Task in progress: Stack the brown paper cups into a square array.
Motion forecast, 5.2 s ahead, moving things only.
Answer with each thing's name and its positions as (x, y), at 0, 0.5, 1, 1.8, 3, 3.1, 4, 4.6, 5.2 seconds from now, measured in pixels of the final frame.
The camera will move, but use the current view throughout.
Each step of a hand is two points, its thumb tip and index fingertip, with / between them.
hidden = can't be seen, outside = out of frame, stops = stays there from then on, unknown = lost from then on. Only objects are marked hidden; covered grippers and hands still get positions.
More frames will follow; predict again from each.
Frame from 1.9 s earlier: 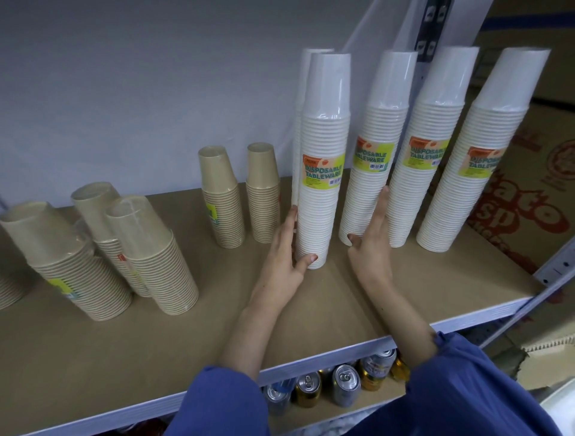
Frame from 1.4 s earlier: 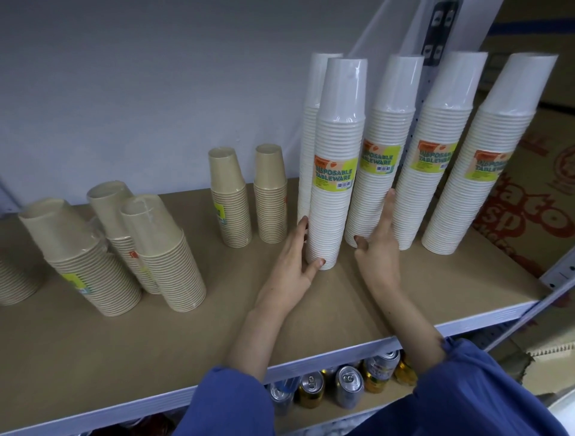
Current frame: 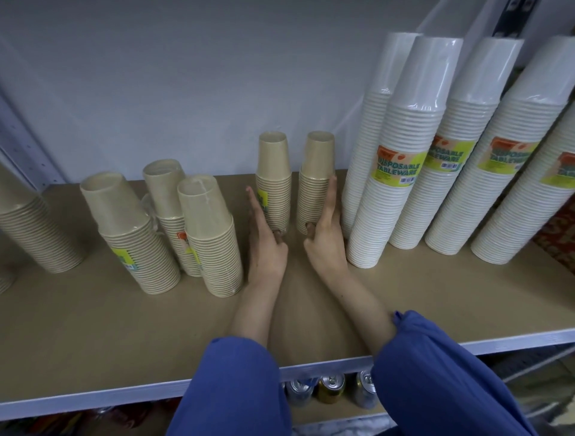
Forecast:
brown paper cup stack: (132, 235) (132, 235) (132, 235) (132, 235) (132, 235) (132, 235) (138, 231) (123, 230) (121, 229)
brown paper cup stack: (212, 237) (212, 237) (212, 237) (212, 237) (219, 236) (220, 237) (239, 229) (245, 225) (247, 222)
brown paper cup stack: (273, 184) (270, 185) (270, 185) (268, 188) (270, 155) stops
brown paper cup stack: (315, 183) (309, 183) (309, 183) (307, 183) stops
left hand: (278, 235)/(246, 185) (282, 230)/(234, 199) (278, 231)/(244, 191) (281, 258)/(248, 222) (184, 313)/(192, 291) (169, 314)/(181, 297) (161, 282)/(98, 224) (155, 278)/(82, 230) (151, 277)/(98, 231)
right hand: (313, 233)/(331, 174) (295, 226)/(315, 171) (307, 223)/(311, 176) (305, 234)/(326, 183) (212, 276)/(230, 214) (216, 277)/(229, 216) (231, 272)/(248, 217) (245, 276)/(250, 215) (244, 268)/(259, 213)

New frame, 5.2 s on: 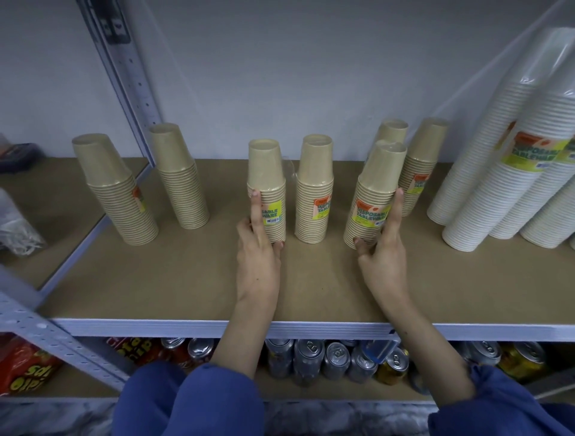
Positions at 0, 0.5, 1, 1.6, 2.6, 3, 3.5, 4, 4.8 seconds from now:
brown paper cup stack: (116, 191) (116, 191) (116, 191) (123, 186) (152, 187) (161, 184) (166, 184) (161, 183) (161, 183)
brown paper cup stack: (180, 177) (180, 177) (180, 177) (180, 176) (199, 179) (202, 175) (206, 175) stops
left hand: (283, 236)/(262, 190) (202, 246)/(160, 202) (161, 226)/(91, 199) (158, 222)/(96, 188) (169, 229)/(128, 195) (181, 227)/(140, 192) (179, 226)/(149, 189) (171, 224)/(134, 194) (270, 242)/(245, 189)
right hand: (358, 238)/(397, 186) (335, 256)/(343, 218) (178, 226)/(203, 163) (180, 214)/(198, 160) (204, 218)/(223, 165) (187, 219)/(222, 166) (206, 218)/(225, 166) (213, 256)/(215, 214) (316, 237)/(327, 179)

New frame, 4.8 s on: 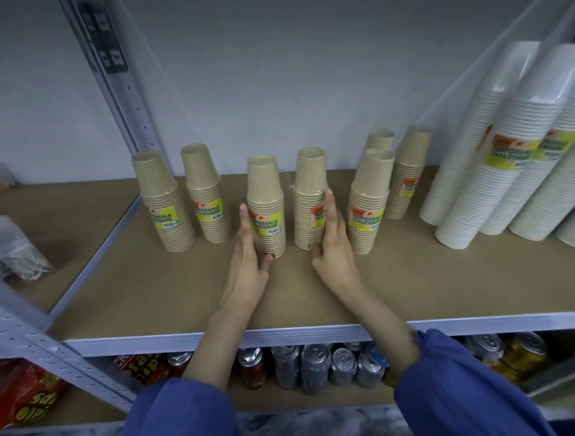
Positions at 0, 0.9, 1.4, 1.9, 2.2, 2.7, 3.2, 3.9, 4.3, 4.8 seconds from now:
brown paper cup stack: (207, 194) (207, 194) (207, 194) (207, 194) (207, 194) (207, 194) (209, 194) (222, 189) (269, 187) (279, 185)
brown paper cup stack: (266, 208) (267, 178) (276, 172) (277, 170) (276, 170) (276, 135) stops
brown paper cup stack: (310, 200) (301, 175) (305, 170) (305, 168) (306, 170) (306, 133) stops
brown paper cup stack: (369, 202) (369, 202) (369, 202) (369, 202) (369, 202) (369, 202) (368, 201) (351, 200) (316, 190) (310, 186)
left hand: (271, 252)/(245, 203) (269, 215)/(247, 173) (279, 208)/(261, 166) (279, 208)/(260, 164) (282, 214)/(262, 170) (236, 232)/(208, 199) (235, 236)/(195, 198) (237, 225)/(202, 181) (280, 227)/(238, 188) (290, 224)/(254, 184)
right hand: (315, 244)/(321, 188) (299, 211)/(312, 164) (303, 207)/(316, 161) (300, 206)/(319, 160) (294, 212)/(319, 165) (311, 229)/(323, 193) (341, 237)/(379, 182) (337, 239)/(367, 186) (306, 228)/(334, 175) (302, 225)/(318, 173)

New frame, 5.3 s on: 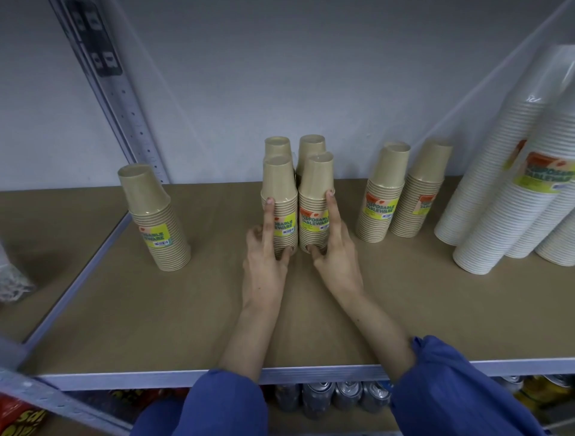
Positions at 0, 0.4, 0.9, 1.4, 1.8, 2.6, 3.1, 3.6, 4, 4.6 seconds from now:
brown paper cup stack: (155, 218) (155, 218) (155, 218) (155, 220) (155, 217) (175, 225) (267, 236) (275, 231) (279, 230) (282, 231)
brown paper cup stack: (280, 207) (279, 206) (277, 166) stops
brown paper cup stack: (315, 203) (315, 203) (318, 164) stops
brown paper cup stack: (383, 192) (383, 192) (383, 192) (383, 194) (383, 192) (379, 204) (334, 234) (319, 228) (322, 228) (335, 218)
left hand: (292, 244)/(262, 198) (291, 243)/(261, 197) (225, 261)/(188, 225) (191, 256)/(130, 213) (183, 253)/(132, 207) (206, 263)/(154, 214) (286, 282)/(258, 226) (294, 272)/(269, 220) (293, 273)/(277, 225) (300, 273)/(267, 225)
right hand: (309, 245)/(327, 191) (306, 243)/(330, 190) (351, 248)/(392, 200) (357, 233)/(398, 184) (361, 229)/(398, 180) (358, 241)/(396, 187) (318, 273)/(349, 215) (306, 271)/(335, 210) (313, 268)/(341, 214) (331, 262)/(374, 216)

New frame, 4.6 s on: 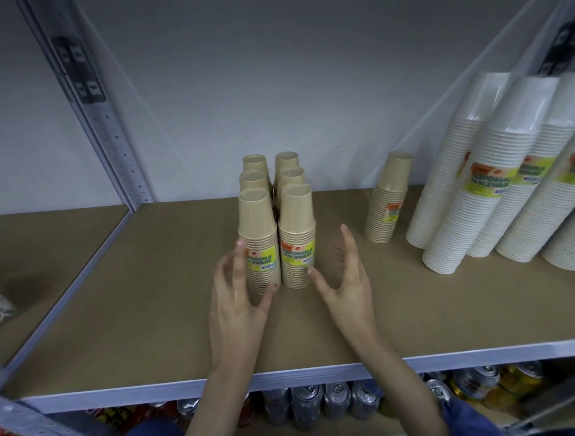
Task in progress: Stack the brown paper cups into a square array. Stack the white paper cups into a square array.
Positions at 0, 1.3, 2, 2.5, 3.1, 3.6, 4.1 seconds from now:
brown paper cup stack: (388, 198) (389, 209) (302, 268) (281, 264) stops
left hand: (278, 281)/(243, 237) (361, 304)/(361, 289) (223, 311)/(224, 291) (223, 308)/(223, 288) (222, 308)/(222, 288) (284, 306)/(284, 288) (414, 227)/(408, 193)
right hand: (307, 269)/(343, 224) (369, 245)/(406, 193) (278, 318)/(316, 259) (259, 314)/(295, 256) (276, 310)/(290, 264) (364, 281)/(396, 239) (433, 255)/(503, 212)

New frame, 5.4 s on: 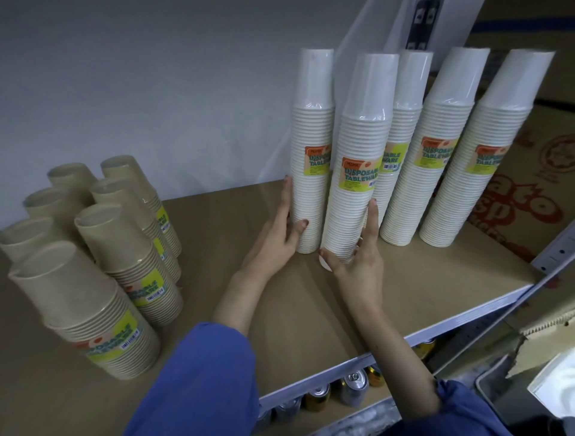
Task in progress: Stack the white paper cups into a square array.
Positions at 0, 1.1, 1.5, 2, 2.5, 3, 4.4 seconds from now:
tall white paper cup stack: (358, 168) (270, 154) (271, 151) (263, 146) (259, 145) (256, 144) (262, 147)
tall white paper cup stack: (312, 156) (222, 159) (230, 158) (221, 147) (220, 146) (216, 145) (225, 150)
left hand: (309, 217)/(293, 172) (245, 219)/(215, 184) (252, 243)/(218, 197) (245, 228)/(212, 186) (241, 229)/(204, 190) (238, 230)/(204, 189) (386, 233)/(371, 182)
right hand: (322, 247)/(369, 196) (263, 233)/(289, 178) (264, 232)/(283, 179) (258, 226)/(281, 176) (259, 229)/(276, 177) (256, 229)/(273, 179) (395, 237)/(439, 190)

